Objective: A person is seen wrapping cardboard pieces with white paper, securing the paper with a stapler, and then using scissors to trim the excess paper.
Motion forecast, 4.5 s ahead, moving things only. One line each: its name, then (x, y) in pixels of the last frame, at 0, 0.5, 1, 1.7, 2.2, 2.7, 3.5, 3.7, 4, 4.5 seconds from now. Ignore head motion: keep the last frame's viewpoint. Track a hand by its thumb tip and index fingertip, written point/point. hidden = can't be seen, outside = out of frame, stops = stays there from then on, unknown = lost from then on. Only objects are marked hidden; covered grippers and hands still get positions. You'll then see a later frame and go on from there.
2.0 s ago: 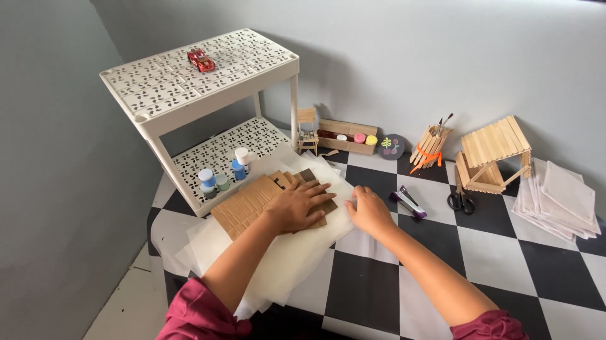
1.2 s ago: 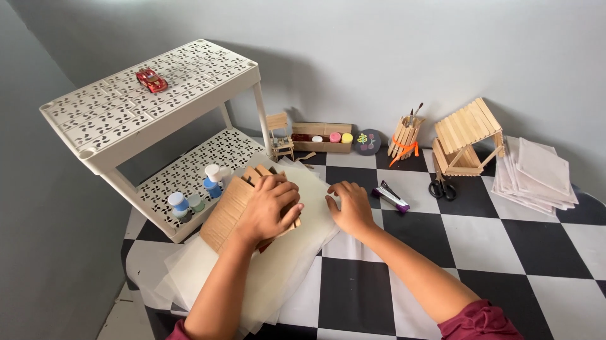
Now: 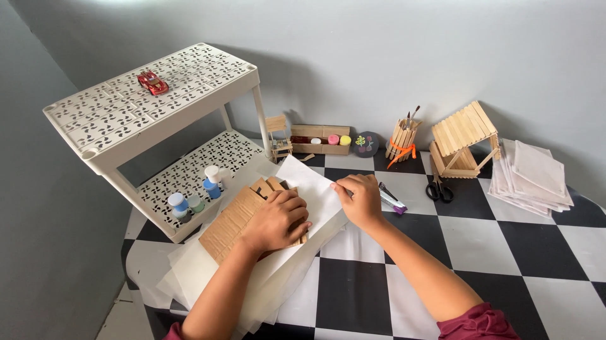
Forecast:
thin white paper sheet: (308, 217) (339, 193) (369, 202) (370, 216) (373, 195) (382, 193) (377, 194) (389, 188) (404, 210) (389, 177)
plain brown cardboard rectangle: (234, 223) (232, 226) (241, 222) (238, 222) (236, 236) (243, 244) (305, 207) (340, 217) (378, 200) (353, 189)
stack of cardboard pieces: (252, 218) (251, 222) (262, 217) (271, 217) (277, 219) (274, 217) (263, 213) stops
left hand: (311, 224)/(301, 221) (310, 229)/(299, 228) (318, 208)/(311, 207) (304, 239)/(295, 201) (282, 213)/(273, 193) (276, 232)/(264, 187) (317, 187)/(313, 173) (333, 198)/(358, 184) (363, 201)/(368, 160) (345, 162)/(339, 165)
right hand: (333, 183)/(335, 188) (416, 146)/(414, 146) (409, 169)/(411, 173) (375, 214)/(372, 191) (405, 175)/(395, 163) (325, 207)/(315, 199) (386, 189)/(380, 176) (405, 174)/(396, 164) (410, 179)/(387, 173) (434, 141)/(420, 139)

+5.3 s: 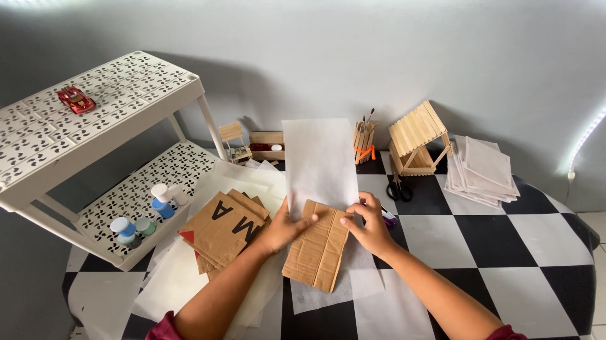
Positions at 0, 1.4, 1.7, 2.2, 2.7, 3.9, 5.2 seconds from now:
thin white paper sheet: (324, 194) (336, 256) (338, 256) (335, 257) (324, 256) (326, 277) (325, 252)
plain brown cardboard rectangle: (317, 246) (324, 216) (325, 220) (326, 222) (330, 218) (330, 235) (324, 212)
left hand: (328, 225)/(303, 192) (312, 223)/(293, 183) (314, 227)/(306, 201) (317, 223)/(312, 194) (310, 208)/(307, 190) (329, 232)/(311, 183) (317, 213)/(310, 195)
right hand: (342, 221)/(349, 217) (357, 208)/(365, 194) (358, 211)/(365, 193) (352, 211)/(363, 187) (355, 214)/(357, 211) (345, 218)/(352, 190) (342, 222)/(346, 193)

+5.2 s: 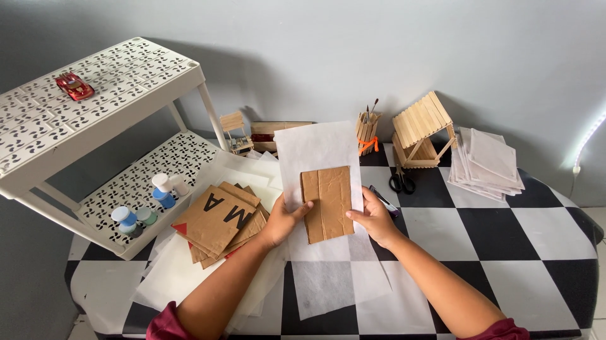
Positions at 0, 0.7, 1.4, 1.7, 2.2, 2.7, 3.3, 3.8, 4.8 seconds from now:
thin white paper sheet: (327, 244) (325, 238) (319, 234) (316, 232) (315, 233) (314, 235) (313, 235) (313, 236) (324, 260)
plain brown cardboard rectangle: (327, 204) (326, 200) (318, 193) (314, 190) (311, 190) (315, 194) (316, 193) (316, 193) (327, 216)
black-handled scissors: (401, 178) (401, 178) (412, 189) (421, 184) (400, 218) (392, 229) (388, 229) (390, 228) (406, 209)
left hand: (319, 205)/(313, 187) (311, 209)/(306, 181) (302, 199)/(298, 177) (297, 195)/(294, 174) (298, 194)/(296, 173) (301, 198)/(298, 177) (300, 199)/(298, 179) (301, 199)/(299, 178) (315, 223)/(319, 197)
right hand: (345, 214)/(349, 184) (356, 200)/(356, 189) (415, 200)/(422, 188) (435, 200)/(431, 182) (411, 237)/(397, 220) (404, 246)/(389, 230) (401, 247)/(387, 232) (402, 245)/(390, 232) (414, 228)/(402, 217)

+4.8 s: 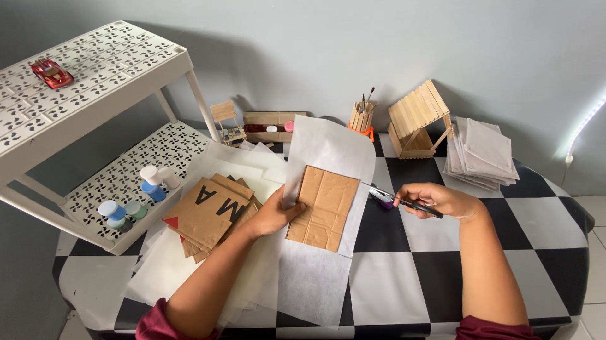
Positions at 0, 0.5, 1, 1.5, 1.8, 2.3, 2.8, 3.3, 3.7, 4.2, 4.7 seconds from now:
thin white paper sheet: (320, 253) (320, 255) (320, 255) (319, 254) (297, 177) (235, 172) (239, 185) (249, 190) (247, 191) (250, 190) (263, 193)
plain brown cardboard rectangle: (323, 209) (323, 211) (322, 211) (322, 210) (281, 156) (250, 148) (258, 156) (269, 162) (267, 161) (266, 160) (307, 181)
black-handled scissors: (402, 201) (405, 199) (407, 200) (409, 203) (389, 179) (312, 240) (308, 246) (310, 240) (310, 241) (336, 222) (381, 199)
left hand: (310, 215)/(315, 189) (308, 218)/(315, 191) (307, 216)/(315, 188) (308, 217)/(315, 187) (275, 169)/(274, 160) (250, 168)/(250, 161) (262, 178)/(274, 181) (271, 183)/(275, 175) (268, 182)/(269, 173) (269, 179)/(269, 174) (313, 194)/(291, 182)
right hand: (411, 220)/(398, 208) (412, 217)/(401, 206) (412, 217)/(402, 204) (417, 222)/(401, 207) (393, 193)/(380, 183) (311, 253)/(299, 250) (308, 261)/(294, 257) (309, 251)/(298, 250) (305, 257)/(301, 254) (322, 234)/(328, 226) (343, 202)/(369, 189)

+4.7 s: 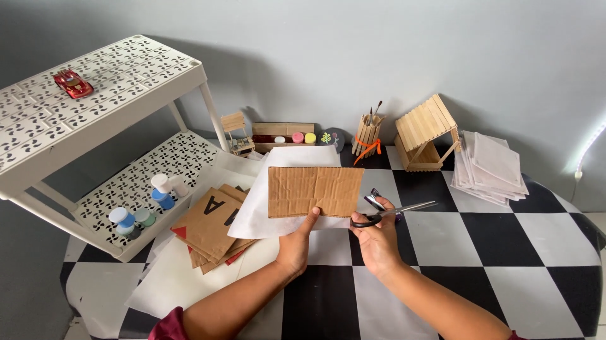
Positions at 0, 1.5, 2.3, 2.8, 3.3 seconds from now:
thin white paper sheet: (270, 203) (294, 192) (306, 196) (309, 199) (309, 202)
plain brown cardboard rectangle: (314, 192) (325, 164) (323, 158) (331, 165) (334, 168)
black-handled scissors: (388, 212) (406, 205) (310, 255) stops
left hand: (321, 205)/(297, 192) (296, 179)/(280, 179) (286, 189)/(284, 183) (294, 193)/(295, 193) (296, 195)/(300, 200)
right hand: (350, 213)/(376, 202) (374, 207)/(391, 196) (307, 266)/(303, 272) stops

